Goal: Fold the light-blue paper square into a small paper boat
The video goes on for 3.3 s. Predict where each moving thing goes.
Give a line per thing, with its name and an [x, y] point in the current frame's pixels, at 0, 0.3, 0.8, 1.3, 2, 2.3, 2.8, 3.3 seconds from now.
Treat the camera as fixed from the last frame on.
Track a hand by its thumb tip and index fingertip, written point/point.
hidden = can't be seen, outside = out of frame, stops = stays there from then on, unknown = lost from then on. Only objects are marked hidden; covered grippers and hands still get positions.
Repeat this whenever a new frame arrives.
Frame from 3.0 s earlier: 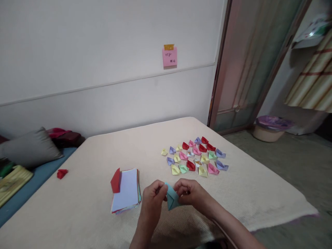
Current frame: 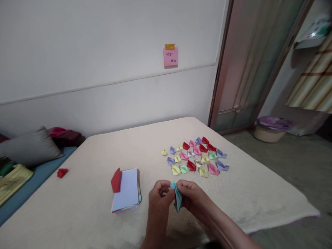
left hand: [176, 188]/[171, 186] [173, 188]/[171, 189] [172, 188]/[174, 190] [172, 188]/[172, 192] [176, 196]/[179, 196] [172, 190]/[173, 197] [169, 187]/[169, 192] [169, 186]/[167, 192]
right hand: [178, 184]/[180, 194] [177, 185]/[179, 195] [177, 185]/[179, 194] [174, 188]/[176, 196] [176, 185]/[178, 194] [175, 189]/[175, 195] [177, 196]/[176, 196] [177, 192]/[177, 195]

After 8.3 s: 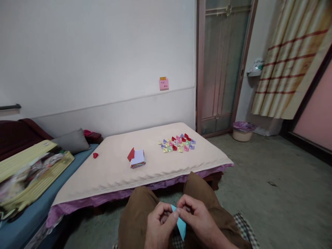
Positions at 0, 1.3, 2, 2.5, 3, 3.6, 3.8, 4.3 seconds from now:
light-blue folded paper: [180, 222] [172, 214] [172, 210] [175, 224] [179, 226] [178, 228] [177, 226] [178, 221]
left hand: [176, 209]/[176, 216] [167, 210]/[167, 212] [165, 210]/[167, 211] [168, 212]/[173, 218] [173, 218]/[175, 223] [172, 216]/[168, 224] [169, 215]/[169, 222] [175, 221]/[169, 206]
right hand: [176, 207]/[181, 214] [181, 215]/[181, 219] [184, 212]/[181, 215] [181, 222]/[183, 226] [183, 224]/[184, 225] [182, 221]/[187, 218] [181, 219]/[181, 209] [180, 218]/[183, 217]

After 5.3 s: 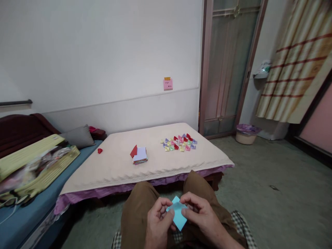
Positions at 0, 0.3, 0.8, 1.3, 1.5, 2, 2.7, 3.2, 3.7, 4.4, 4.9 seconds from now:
light-blue folded paper: [178, 212] [177, 210] [175, 208] [176, 209] [176, 209] [177, 210] [179, 208] [173, 203] [181, 219] [173, 204] [177, 210]
left hand: [175, 208]/[174, 208] [172, 210]/[174, 213] [175, 212]/[171, 212] [176, 211]/[166, 198] [175, 209]/[166, 198] [175, 209]/[167, 197] [181, 214]/[181, 215] [176, 210]/[178, 211] [178, 215]/[181, 226] [170, 203]/[169, 210] [174, 206]/[171, 202]
right hand: [181, 210]/[181, 208] [185, 214]/[181, 215] [185, 214]/[182, 212] [178, 214]/[180, 208] [177, 214]/[179, 209] [177, 211]/[181, 218] [179, 209]/[184, 215] [183, 200]/[180, 203] [181, 216]/[178, 220] [182, 204]/[177, 201] [183, 211]/[181, 210]

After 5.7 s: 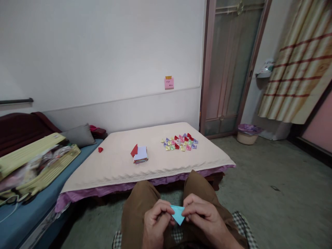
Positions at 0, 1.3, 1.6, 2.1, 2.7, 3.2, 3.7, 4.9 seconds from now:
left hand: [172, 212]/[174, 216] [178, 214]/[178, 221] [174, 212]/[178, 222] [178, 217]/[179, 221] [181, 220]/[181, 217] [180, 215]/[178, 222] [179, 214]/[179, 221] [175, 208]/[183, 212]
right hand: [187, 213]/[182, 220] [181, 213]/[183, 224] [182, 214]/[183, 224] [182, 219]/[181, 215] [185, 215]/[186, 223] [184, 213]/[186, 221] [187, 205]/[185, 211] [183, 216]/[185, 221]

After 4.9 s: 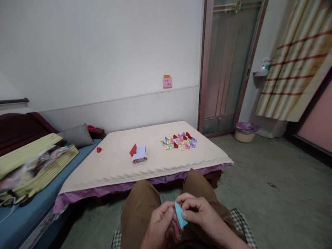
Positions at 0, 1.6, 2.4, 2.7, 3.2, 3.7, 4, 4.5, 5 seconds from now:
light-blue folded paper: [181, 216] [177, 208] [177, 209] [178, 208] [177, 208] [178, 208] [177, 208] [173, 207] [174, 204]
left hand: [174, 207]/[182, 211] [180, 217]/[175, 204] [174, 211]/[178, 209] [174, 209]/[177, 208] [171, 210]/[176, 209] [173, 209]/[175, 208] [172, 210]/[175, 208] [169, 208]/[175, 209] [170, 210]/[177, 208]
right hand: [181, 215]/[183, 220] [179, 204]/[181, 208] [180, 204]/[183, 210] [181, 204]/[185, 208] [180, 202]/[184, 210] [180, 203]/[183, 211] [180, 203]/[184, 212] [176, 216]/[174, 198] [180, 215]/[171, 207]

